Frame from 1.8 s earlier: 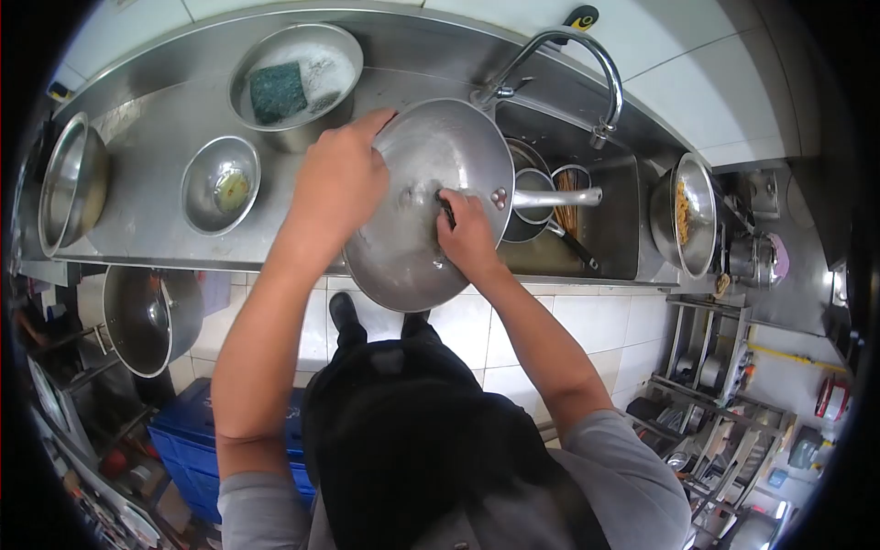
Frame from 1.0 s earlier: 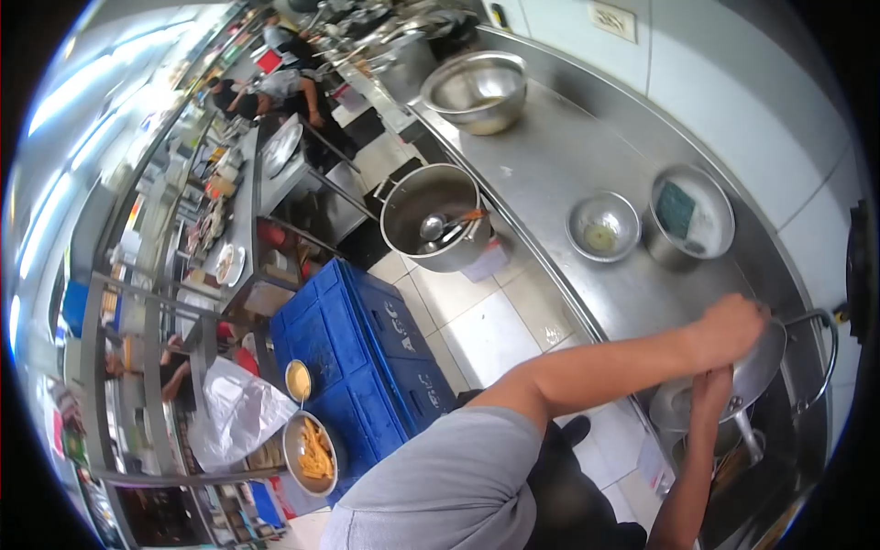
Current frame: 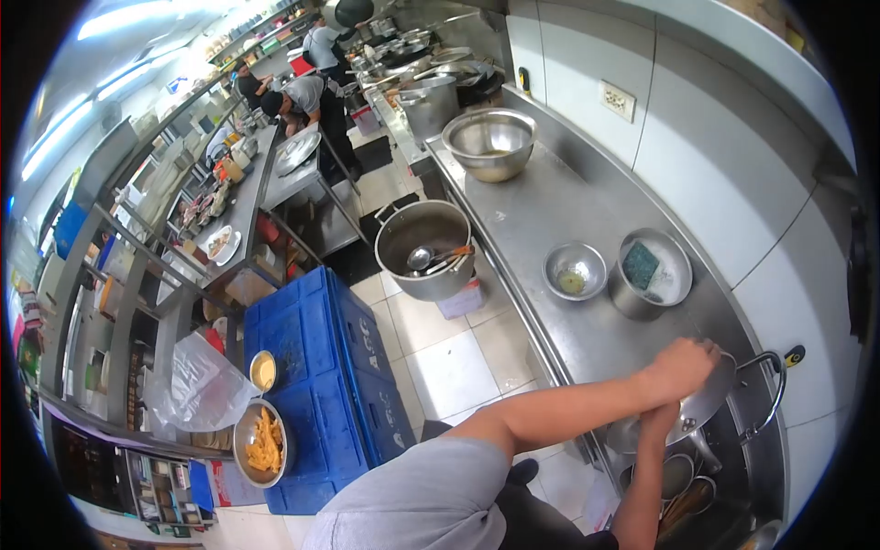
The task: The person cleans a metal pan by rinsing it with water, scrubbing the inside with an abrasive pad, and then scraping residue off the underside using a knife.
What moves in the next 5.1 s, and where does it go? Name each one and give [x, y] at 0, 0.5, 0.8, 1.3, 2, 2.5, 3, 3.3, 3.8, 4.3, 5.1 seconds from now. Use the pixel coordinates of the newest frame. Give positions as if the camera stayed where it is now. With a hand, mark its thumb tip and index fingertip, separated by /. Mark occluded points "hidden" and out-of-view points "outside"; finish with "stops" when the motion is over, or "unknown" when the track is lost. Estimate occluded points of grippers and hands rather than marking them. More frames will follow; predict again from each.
metal frying pan: [687, 399] [684, 403] [687, 406] [690, 409] [681, 399] [662, 400] [648, 398] stops
small dark abrasive pad: hidden hidden hidden hidden hidden [638, 408] [628, 405] [633, 414] [625, 423] [607, 406] [674, 380]
left hand: [702, 367]/[709, 350] [689, 365]/[697, 348] [696, 372]/[709, 351] [696, 380]/[720, 360] [668, 365]/[692, 340] [648, 356]/[674, 338] [632, 345]/[652, 331] [634, 342]/[657, 329] [638, 341]/[660, 328] [644, 342]/[645, 336] [631, 348]/[639, 335]
right hand: [653, 384]/[662, 374] [647, 384]/[655, 377] [657, 385]/[664, 377] [666, 391]/[672, 381] [647, 392]/[652, 379] [642, 412]/[649, 401] [631, 407]/[633, 395] [635, 414]/[632, 401] [630, 419]/[629, 406] [614, 414]/[617, 403] [662, 372]/[668, 360]

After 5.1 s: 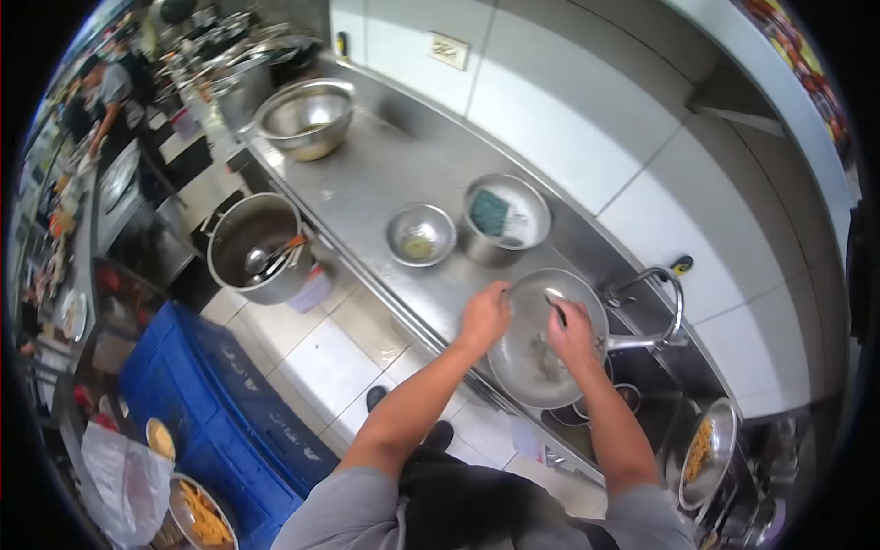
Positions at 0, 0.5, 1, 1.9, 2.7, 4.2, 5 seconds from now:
metal frying pan: [546, 338] [558, 357] [600, 395] [606, 402] [600, 402] [618, 392] [624, 405]
small dark abrasive pad: [558, 313] [490, 220] stops
left hand: [505, 299]/[509, 284] [517, 349]/[520, 315] [563, 389]/[565, 354] [570, 380]/[578, 358] [564, 373]/[569, 358] [612, 346]/[601, 361] [651, 391]/[654, 368]
right hand: [547, 314]/[550, 301] [618, 297]/[621, 295] [589, 380]/[598, 359] [582, 378]/[589, 359] [568, 363]/[574, 353] [638, 424]/[641, 420] [621, 451]/[625, 449]

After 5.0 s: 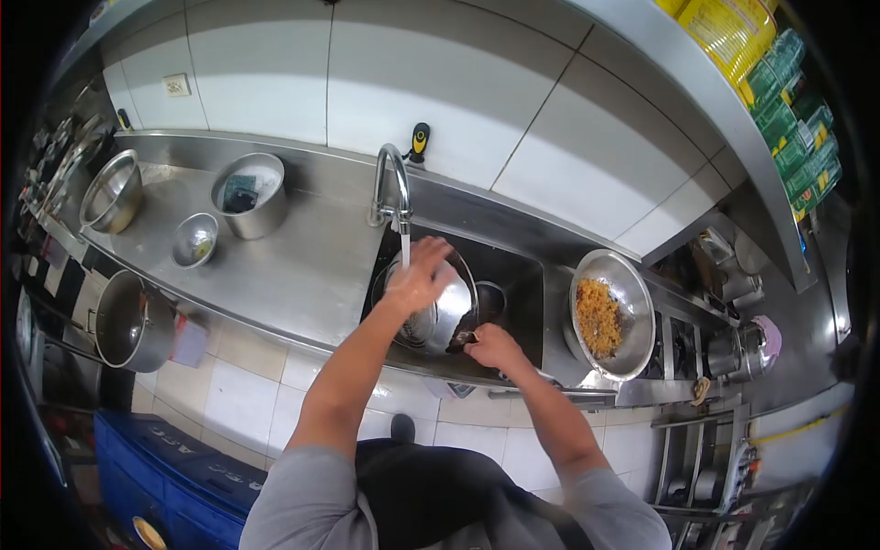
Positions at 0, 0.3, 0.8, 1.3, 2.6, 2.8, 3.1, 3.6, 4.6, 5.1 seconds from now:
metal frying pan: [433, 300] [435, 293] [449, 295] [442, 298] [333, 297] [357, 310] [382, 335] [449, 371] [684, 537] [683, 491]
left hand: [448, 271]/[442, 248] [405, 266]/[401, 261] [418, 267]/[412, 262] [384, 266]/[405, 274] [255, 279]/[279, 289] [278, 284]/[279, 310] [300, 277]/[293, 300] [346, 314]/[335, 330] [695, 520]/[695, 507] [695, 483]/[691, 471]
right hand: [467, 348]/[477, 345] [445, 351]/[453, 358] [445, 333]/[450, 343] [475, 361]/[479, 361] [421, 221]/[417, 226] [444, 282]/[435, 281] [482, 342]/[471, 337] [556, 402]/[558, 379] [547, 545]/[540, 545] outside

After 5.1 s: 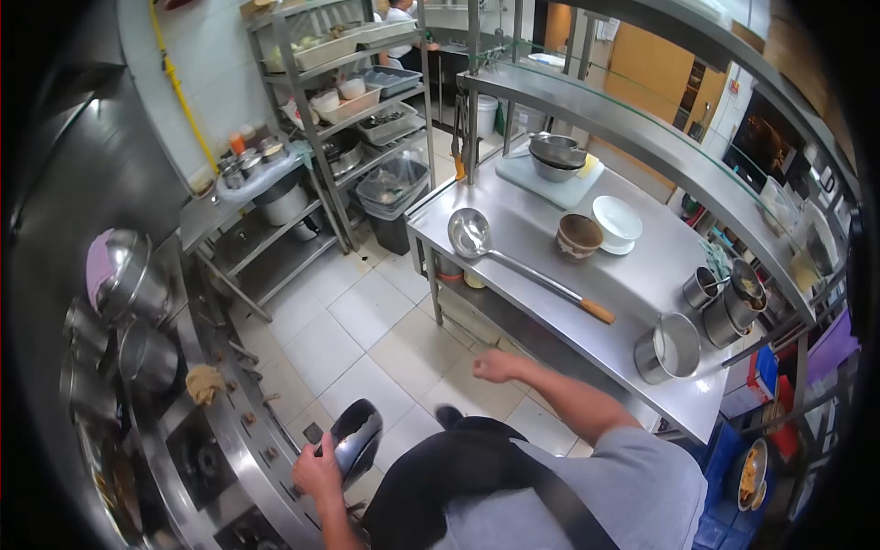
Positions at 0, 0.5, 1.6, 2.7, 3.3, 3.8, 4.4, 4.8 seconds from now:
metal frying pan: [352, 440] [299, 323] [287, 259] [261, 267] [257, 284] [284, 311] [330, 381] [353, 446]
large knife with orange handle: [458, 146] [454, 142] [385, 138] [284, 241] [283, 238] [297, 276] [356, 319] [399, 391]
left hand: [326, 436]/[318, 455] [277, 313]/[273, 334] [265, 254]/[268, 271] [233, 267]/[241, 284] [223, 292]/[233, 308] [247, 338]/[262, 352] [299, 426]/[325, 434] [322, 495]/[348, 497]
right hand: [474, 372]/[477, 369] [427, 155]/[428, 156] [386, 161]/[387, 162] [305, 259]/[315, 261] [297, 262]/[307, 267] [330, 304]/[344, 301] [379, 353]/[393, 352] [397, 411]/[412, 415]

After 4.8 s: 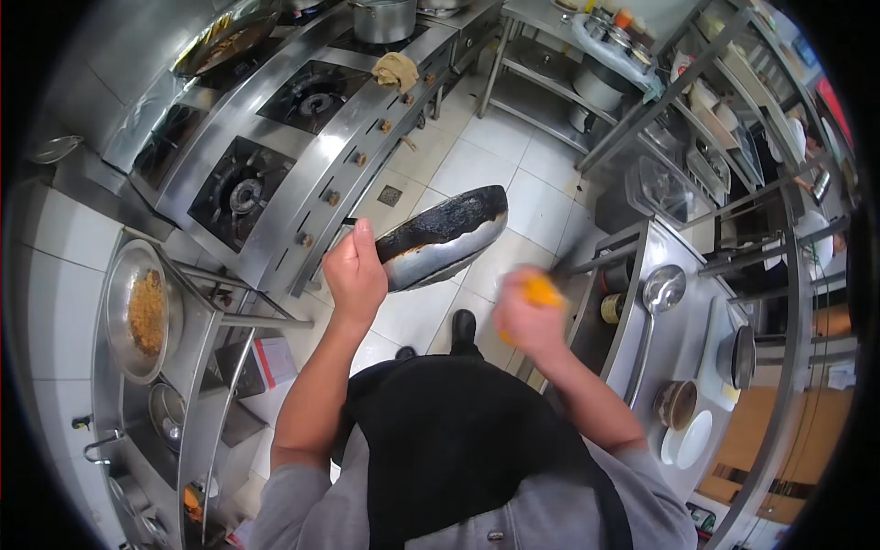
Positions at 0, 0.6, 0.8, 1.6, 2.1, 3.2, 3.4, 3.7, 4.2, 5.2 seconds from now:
metal frying pan: [440, 238] [392, 256] [390, 256] [243, 494] [173, 525] hidden hidden [120, 467] [121, 473] [121, 463]
large knife with orange handle: [553, 275] [482, 247] [439, 254] [246, 424] [160, 485] [99, 444] [109, 417] [126, 429] [113, 453] [122, 426]
left hand: [363, 220]/[368, 250] [305, 244]/[319, 274] [302, 246]/[317, 275] [227, 515]/[250, 516] [163, 532]/[183, 545] unknown
right hand: [511, 278]/[509, 296] [449, 307]/[462, 329] [431, 319]/[452, 337] [283, 435]/[294, 427] [173, 489]/[176, 476] [120, 465]/[122, 455] [133, 442]/[138, 435] [144, 450]/[151, 446] [131, 478]/[138, 480] [137, 444]/[142, 439]

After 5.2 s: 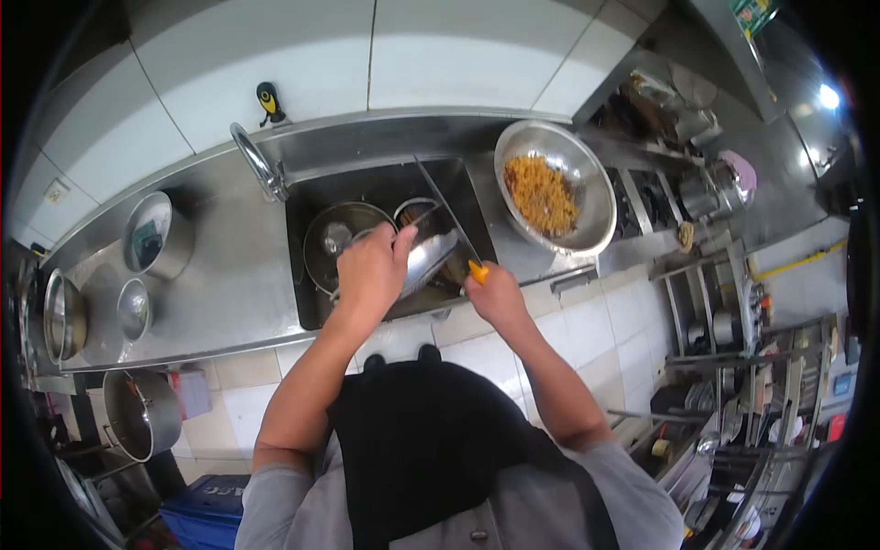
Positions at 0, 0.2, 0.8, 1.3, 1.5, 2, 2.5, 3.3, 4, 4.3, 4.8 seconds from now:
metal frying pan: [424, 256] [427, 249] [423, 244] [418, 245] [411, 247] [408, 241] [409, 240] [341, 276] [370, 264] [374, 259] [343, 263]
large knife with orange handle: [454, 224] [455, 222] [457, 215] [456, 206] [459, 229] [442, 199] [458, 178] [411, 179] [399, 179] [401, 178] [384, 167]
left hand: [411, 231]/[390, 251] [417, 225]/[395, 243] [407, 221]/[385, 241] [399, 228]/[377, 248] [392, 228]/[372, 249] [381, 216]/[362, 239] [380, 213]/[361, 237] [284, 267]/[267, 296] [359, 280]/[359, 249] [361, 290]/[366, 262] [325, 265]/[301, 289]
right hand: [471, 269]/[479, 271] [475, 265]/[482, 269] [471, 259]/[478, 258] [469, 254]/[478, 261] [462, 257]/[469, 259] [457, 241]/[466, 244] [463, 238]/[470, 241] [390, 233]/[384, 219] [380, 228]/[384, 230] [382, 226]/[386, 228] [368, 213]/[374, 217]

